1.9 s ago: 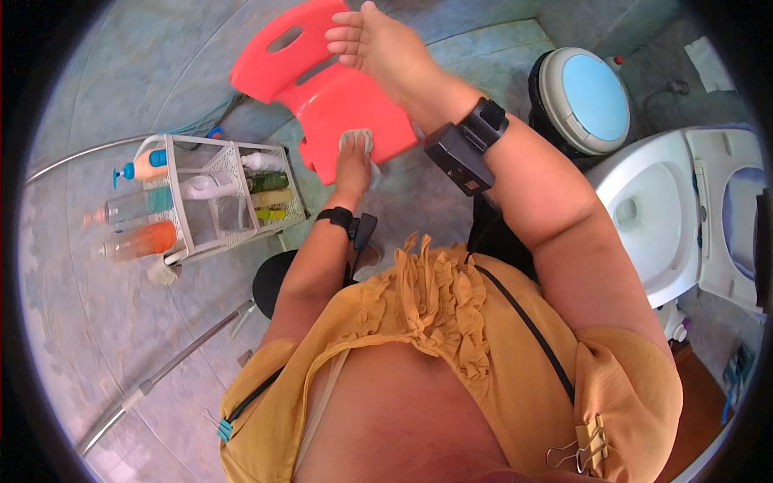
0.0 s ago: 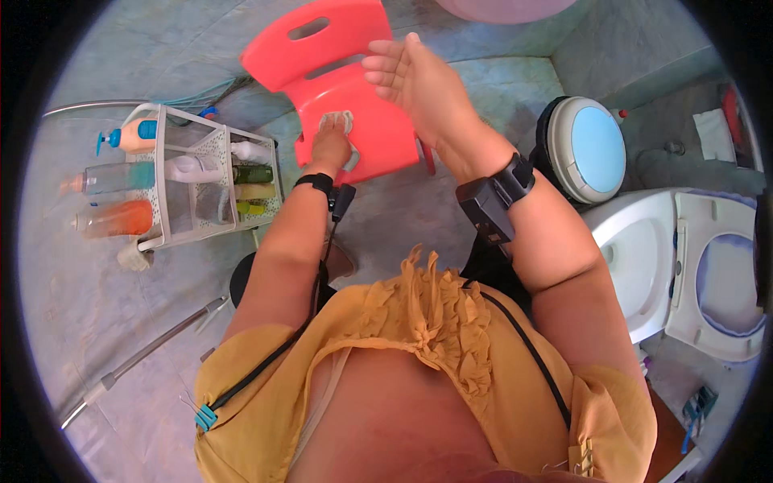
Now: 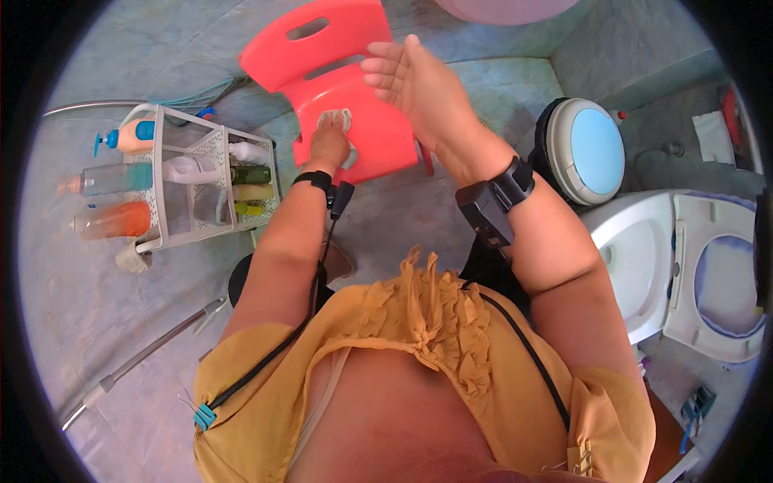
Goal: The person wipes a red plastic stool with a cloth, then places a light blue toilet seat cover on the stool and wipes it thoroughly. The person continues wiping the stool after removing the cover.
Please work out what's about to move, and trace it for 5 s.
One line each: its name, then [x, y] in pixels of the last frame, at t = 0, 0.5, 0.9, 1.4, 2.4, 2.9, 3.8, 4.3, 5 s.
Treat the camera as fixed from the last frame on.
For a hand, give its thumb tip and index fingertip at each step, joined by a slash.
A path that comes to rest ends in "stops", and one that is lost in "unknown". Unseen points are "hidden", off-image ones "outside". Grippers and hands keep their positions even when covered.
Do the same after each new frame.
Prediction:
pale grey wiping cloth: [337, 126] [333, 105] [342, 140] [336, 146] [363, 142] [311, 159] [309, 115] [329, 145] [345, 161]
left hand: [342, 136]/[338, 114] [340, 115]/[337, 93] [344, 156]/[347, 133] [336, 153]/[337, 135] [370, 147]/[378, 131] [310, 169]/[310, 149] [318, 125]/[313, 108] [337, 159]/[336, 136] [405, 138]/[411, 119]
right hand: [412, 39]/[368, 50] [393, 40]/[354, 58] [372, 46]/[338, 63] [377, 39]/[338, 57] [352, 50]/[319, 72] [340, 59]/[311, 81] [362, 56]/[329, 77] [346, 57]/[317, 79] [335, 58]/[303, 81]

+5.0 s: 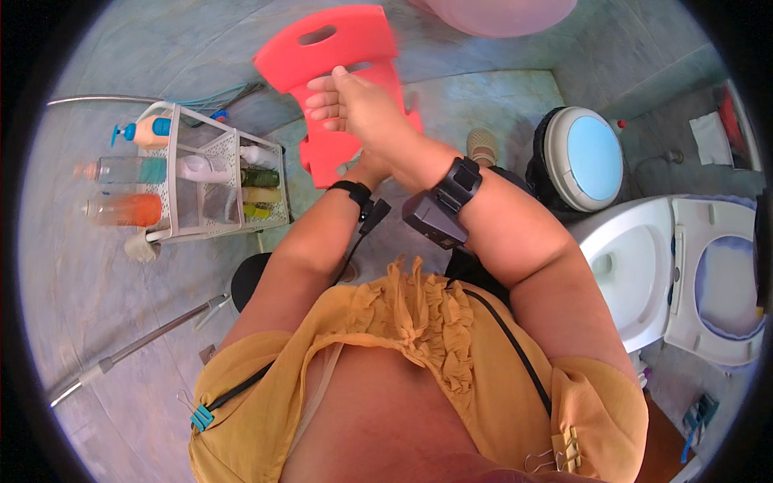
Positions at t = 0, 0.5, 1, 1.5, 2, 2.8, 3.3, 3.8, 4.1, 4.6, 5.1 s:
pale grey wiping cloth: [350, 167] [334, 157] [320, 150] [354, 161] [393, 119] [331, 154] [348, 150] [346, 111] [330, 118] [324, 153] [348, 170]
left hand: [408, 147]/[415, 128] [392, 132]/[390, 110] [325, 163]/[322, 140] [397, 157]/[405, 135] [399, 129]/[402, 106] [345, 163]/[345, 143] [395, 136]/[397, 115] [386, 111]/[384, 93] [364, 117]/[357, 101] [365, 156]/[358, 132] [404, 153]/[403, 131]
right hand: [339, 67]/[310, 88] [348, 65]/[321, 85] [355, 63]/[326, 84] [340, 72]/[314, 93] [345, 73]/[319, 94] [348, 72]/[323, 92] [343, 76]/[318, 98] [352, 80]/[329, 102] [350, 84]/[328, 103] [338, 91]/[320, 111] [323, 106]/[308, 128]

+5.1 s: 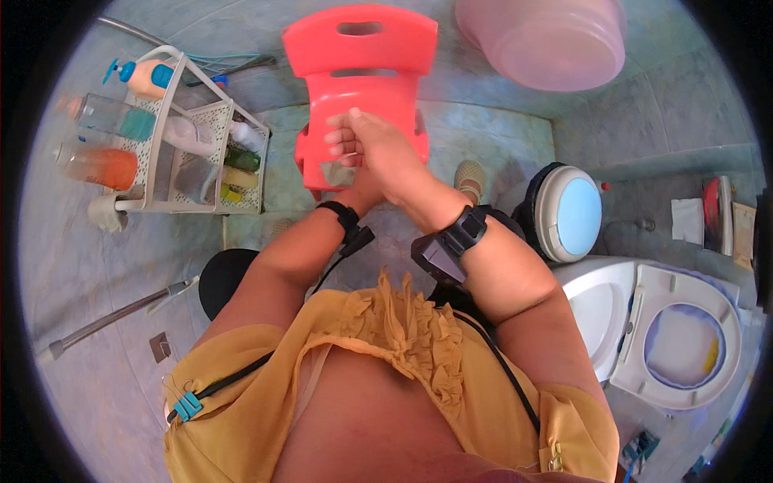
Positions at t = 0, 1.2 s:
pale grey wiping cloth: [339, 174] [311, 142]
left hand: [400, 171]/[404, 148] [339, 143]/[341, 127]
right hand: [356, 108]/[330, 127] [370, 101]/[342, 113]

